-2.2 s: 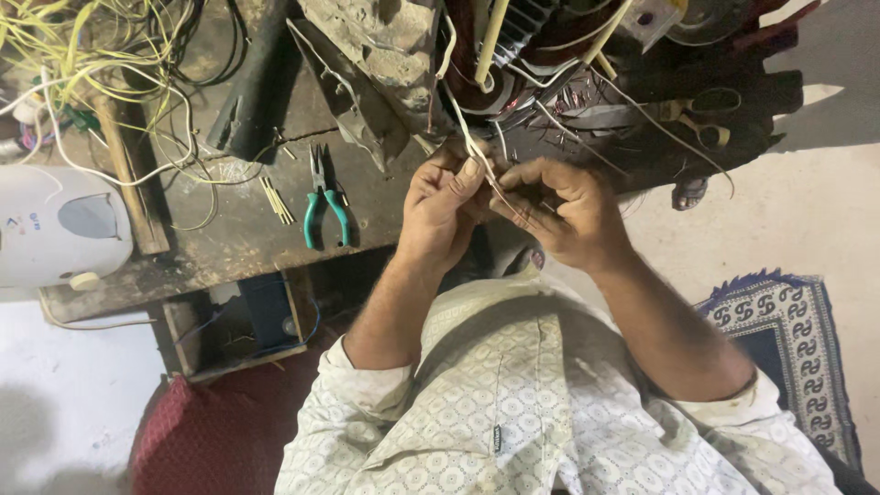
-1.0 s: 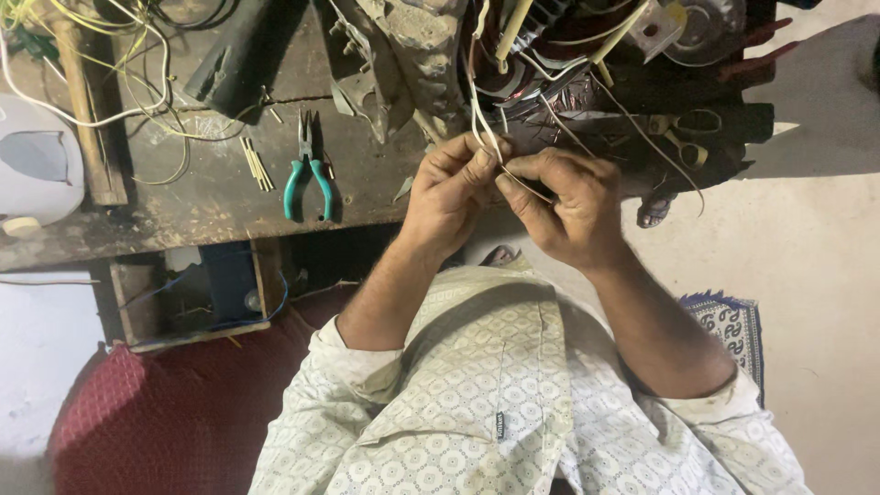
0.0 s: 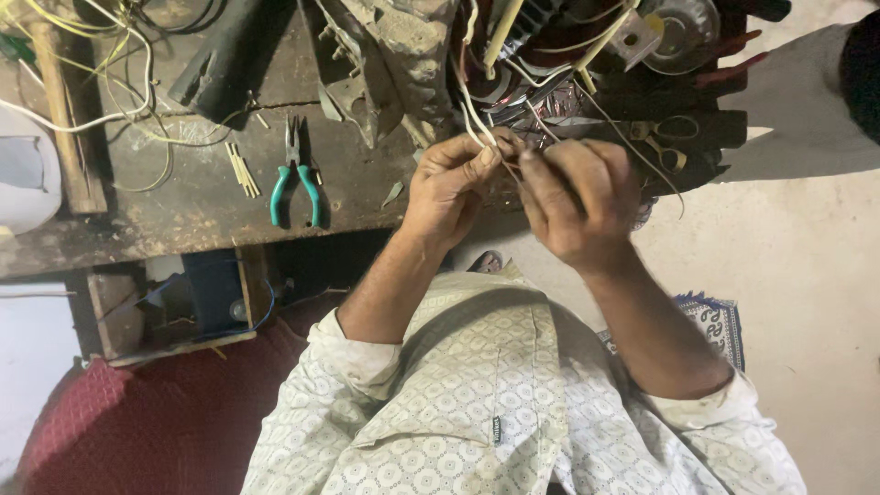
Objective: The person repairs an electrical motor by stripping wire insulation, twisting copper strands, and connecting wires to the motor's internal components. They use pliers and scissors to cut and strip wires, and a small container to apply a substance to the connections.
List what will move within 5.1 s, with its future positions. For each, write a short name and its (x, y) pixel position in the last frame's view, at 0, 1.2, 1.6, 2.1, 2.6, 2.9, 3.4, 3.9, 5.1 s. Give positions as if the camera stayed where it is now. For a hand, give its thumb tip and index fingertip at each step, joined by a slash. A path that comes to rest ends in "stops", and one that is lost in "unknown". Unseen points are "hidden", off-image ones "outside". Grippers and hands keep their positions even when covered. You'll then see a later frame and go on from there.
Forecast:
long pair of white-sleeved motor leads: (480, 129) (479, 131) (481, 134) (479, 131) (476, 132) (470, 131) (473, 138) (469, 137) (468, 154)
short pair of white-sleeved motor leads: (520, 117) (520, 117) (520, 117) (520, 117) (520, 117) (520, 117) (520, 117) (520, 117) (521, 157)
left hand: (489, 155)/(501, 144) (484, 158)/(496, 148) (484, 156)/(493, 148) (477, 156)/(488, 151) (468, 152)/(479, 153) (461, 154)/(470, 152) (453, 161)/(464, 158) (457, 166)/(468, 161) (512, 162)/(512, 168)
right hand: (517, 169)/(531, 147) (510, 178)/(522, 167) (513, 173)/(522, 172) (527, 170)/(535, 172) (522, 180)/(528, 181) (495, 193)/(503, 187) (507, 196)/(511, 186) (495, 203)/(510, 185) (536, 206)/(528, 193)

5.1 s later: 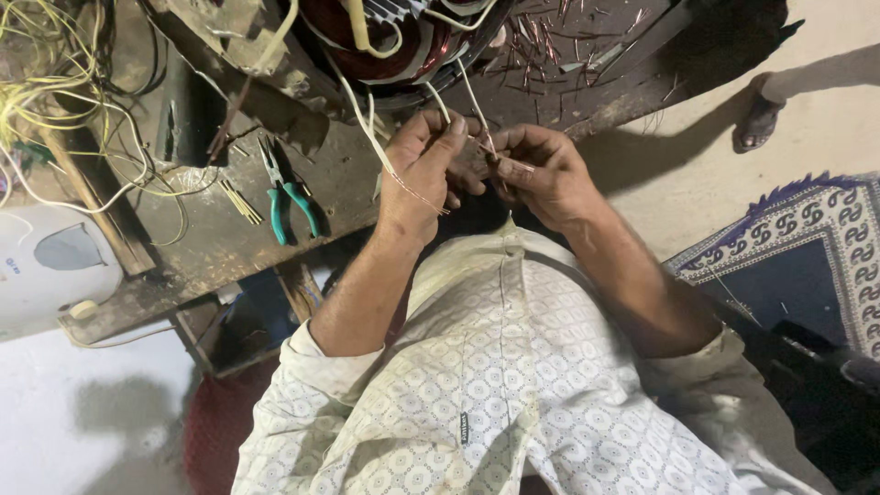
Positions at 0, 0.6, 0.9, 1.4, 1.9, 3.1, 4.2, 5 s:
short pair of white-sleeved motor leads: (465, 117) (481, 102) (482, 104) (479, 104) (479, 106) (470, 107) stops
left hand: (458, 126)/(464, 130) (476, 107)/(489, 114) (472, 110)/(490, 121) (476, 110)/(489, 116) (487, 110)/(498, 113) (485, 108)/(496, 115) (479, 109)/(491, 110) (476, 109)/(488, 110)
right hand: (503, 163)/(494, 149) (509, 130)/(497, 136) (513, 124)/(493, 127) (517, 143)/(517, 120) (501, 127)/(505, 118) (524, 150)/(521, 131) (510, 144)/(518, 151) (517, 146)/(526, 164)

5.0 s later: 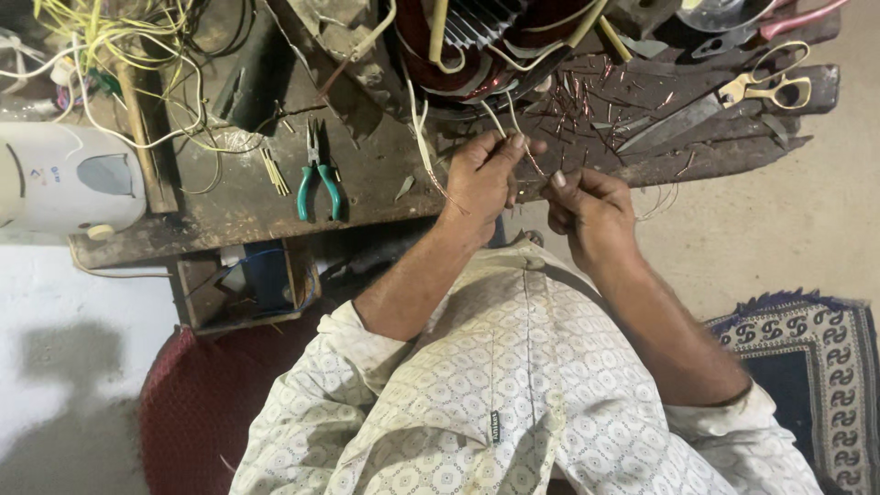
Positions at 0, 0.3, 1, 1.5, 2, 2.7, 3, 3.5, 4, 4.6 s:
short pair of white-sleeved motor leads: (513, 132) (510, 130) (503, 128) (501, 131) (492, 140) stops
left hand: (520, 141)/(530, 145) (519, 137)/(530, 141) (515, 129)/(525, 131) (517, 130)/(527, 130) (443, 168)/(408, 126) (418, 175)/(403, 137) (410, 160)/(398, 135) (376, 126)/(367, 96) (445, 18)/outside outside
right hand: (548, 183)/(552, 201) (550, 178)/(566, 166) (545, 167)/(555, 182) (575, 188)/(582, 198) (517, 130)/(526, 126) (438, 88)/(460, 90) (454, 75)/(475, 84) outside outside (519, 28)/(529, 15)

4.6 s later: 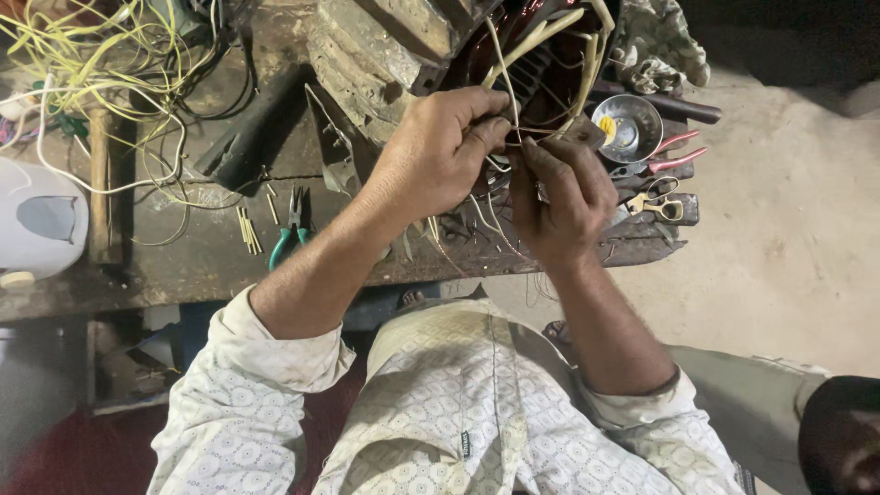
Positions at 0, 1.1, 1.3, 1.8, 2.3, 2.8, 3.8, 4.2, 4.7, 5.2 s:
cream-sleeved motor leads with copper ends: (512, 99) (513, 104) (510, 104) (505, 109) (506, 113) (508, 114) (516, 118) (505, 121) (510, 143) hidden
left hand: (505, 121)/(510, 105) (510, 127)/(516, 121) (500, 130)/(509, 124) (497, 127)/(505, 122) (498, 128)/(504, 124) (501, 128)/(505, 124) (506, 126)/(516, 118) (497, 124)/(507, 125) (469, 133)/(499, 106) (423, 61)/(434, 65)
right hand: (520, 151)/(531, 145) (519, 140)/(534, 130) (521, 149)/(547, 125) (519, 157)/(535, 134) (527, 148)/(530, 152) (524, 152)/(536, 138) (565, 146)/(575, 146) (553, 149)/(554, 146) (539, 156)/(539, 154) (646, 199)/(643, 201)

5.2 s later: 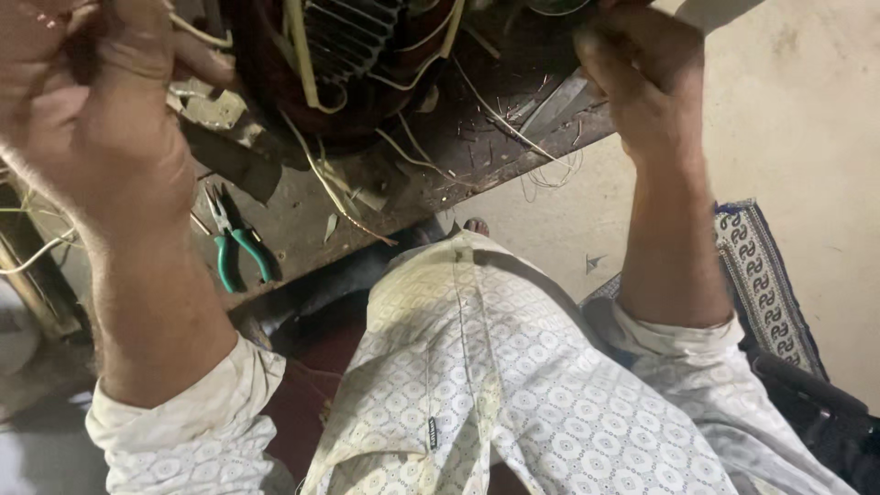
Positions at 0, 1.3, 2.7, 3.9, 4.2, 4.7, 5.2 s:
loose piece of white wire: (502, 121) (467, 132) (496, 252) (366, 305) (290, 334) (283, 323) (287, 334)
large brass-handled scissors: (584, 80) (584, 80) (628, 42) (484, 253) (474, 248) (401, 305) (405, 291)
left hand: outside (516, 252)/(506, 243) (514, 224)/(513, 219) (292, 276)/(299, 276) (105, 376)/(121, 369) (296, 333)/(283, 335) (317, 345)/(297, 338)
right hand: (582, 52)/(581, 57) (531, 204)/(534, 205) (649, 37)/(626, 27) (511, 302)/(515, 258) (500, 297)/(506, 254) (428, 350)/(435, 299) (424, 323)/(439, 287)

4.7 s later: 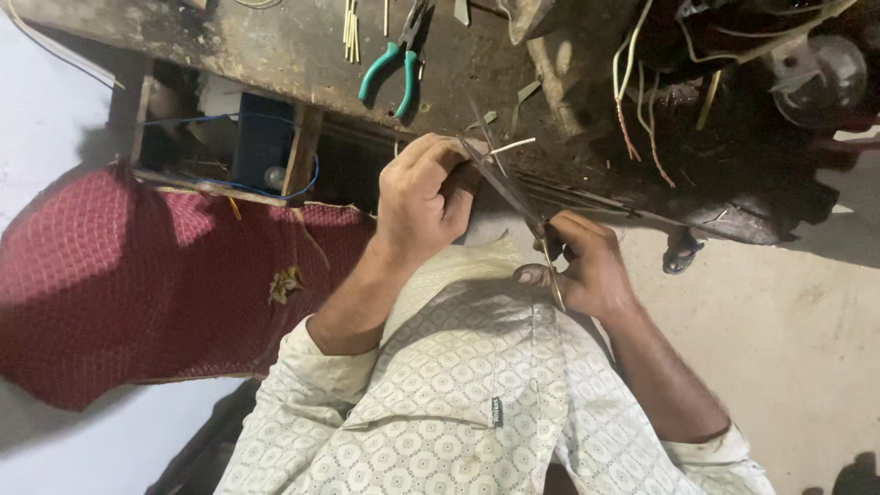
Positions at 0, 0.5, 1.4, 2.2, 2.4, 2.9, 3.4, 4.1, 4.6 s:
loose piece of white wire: (447, 155) (450, 165) (467, 181) (457, 200) (452, 192) (445, 201) (450, 197) (427, 196) (495, 200)
large brass-handled scissors: (536, 226) (536, 219) (529, 220) (519, 232) (518, 234) (521, 240) (527, 235) (658, 234) (734, 144)
left hand: (468, 169)/(466, 160) (484, 193)/(486, 171) (509, 187)/(487, 174) (498, 193)/(463, 192) (474, 191)/(464, 183) (490, 216)/(450, 200) (492, 200)/(452, 199) (434, 172)/(441, 170) (523, 136)/(531, 145)
right hand: (512, 280)/(546, 247) (513, 259)/(548, 242) (508, 261)/(545, 254) (499, 264)/(532, 260) (500, 280)/(527, 273) (503, 274)/(539, 273) (503, 266)/(538, 260) (622, 260)/(650, 278) (707, 168)/(730, 160)

